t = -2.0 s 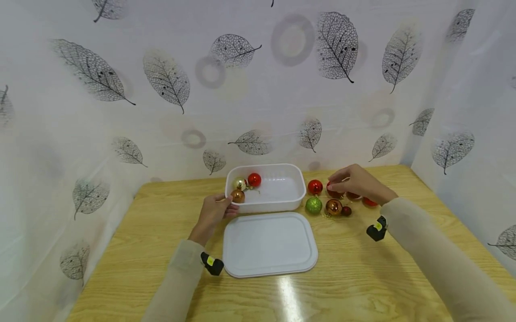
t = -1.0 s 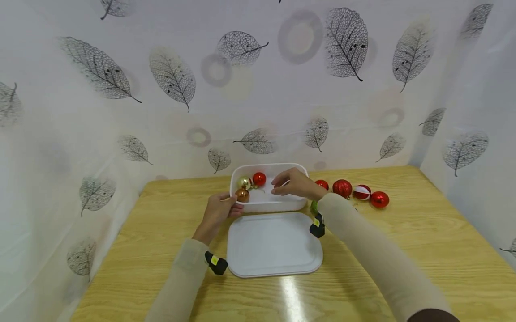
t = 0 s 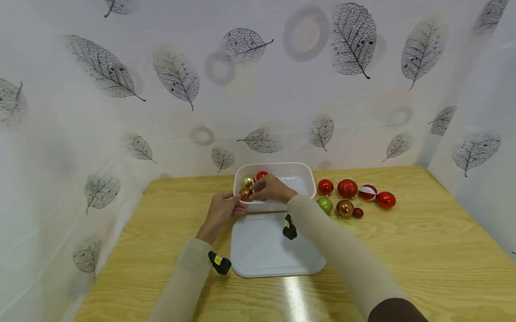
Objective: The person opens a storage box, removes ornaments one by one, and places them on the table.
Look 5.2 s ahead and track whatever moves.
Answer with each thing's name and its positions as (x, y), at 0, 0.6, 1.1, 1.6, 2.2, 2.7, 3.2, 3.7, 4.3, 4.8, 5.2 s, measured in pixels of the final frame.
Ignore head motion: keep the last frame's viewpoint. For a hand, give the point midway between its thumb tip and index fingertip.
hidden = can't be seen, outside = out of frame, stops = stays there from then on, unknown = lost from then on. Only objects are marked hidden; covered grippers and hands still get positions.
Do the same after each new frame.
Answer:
copper ball ornament: (246, 194) (246, 194) (246, 194) (256, 187) (274, 179) (292, 172) (320, 171) (348, 180) (375, 196) (376, 207) (374, 210)
right hand: (251, 196) (244, 199) (244, 198) (255, 188) (272, 181) (293, 172) (320, 172) (350, 179) (377, 194) (378, 206) (377, 210)

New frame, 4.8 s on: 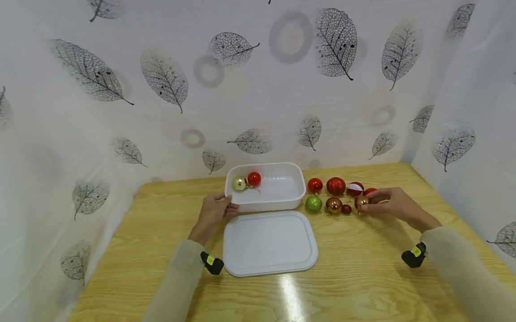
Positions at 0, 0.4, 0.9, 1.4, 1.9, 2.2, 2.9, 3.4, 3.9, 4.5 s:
right hand: (365, 202) (364, 206) (365, 205) (365, 195) (340, 182) (321, 180) (276, 184) (261, 182) (256, 179) (255, 178)

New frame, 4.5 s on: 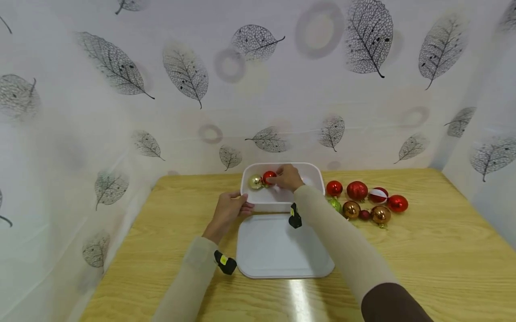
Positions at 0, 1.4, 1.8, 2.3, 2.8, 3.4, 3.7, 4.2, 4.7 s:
shiny red ball ornament: (269, 178) (278, 169) (291, 165) (313, 165) (342, 179) (353, 208) (351, 217) (350, 226) (350, 227)
right hand: (272, 178) (279, 169) (291, 165) (314, 165) (342, 178) (353, 206) (351, 217) (349, 225) (350, 226)

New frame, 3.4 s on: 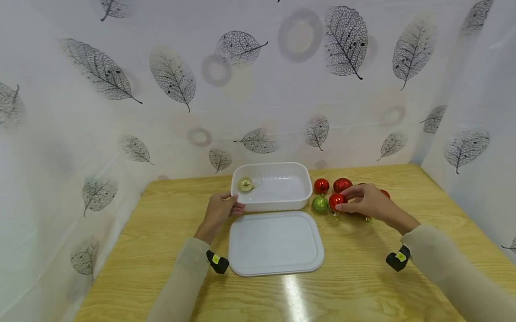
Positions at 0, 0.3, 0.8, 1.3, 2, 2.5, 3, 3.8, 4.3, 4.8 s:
shiny red ball ornament: (337, 202) (336, 211) (335, 220) stops
right hand: (338, 202) (337, 212) (336, 220) (336, 221) (340, 216) (325, 195) (292, 182) (255, 185) (248, 185) (243, 186)

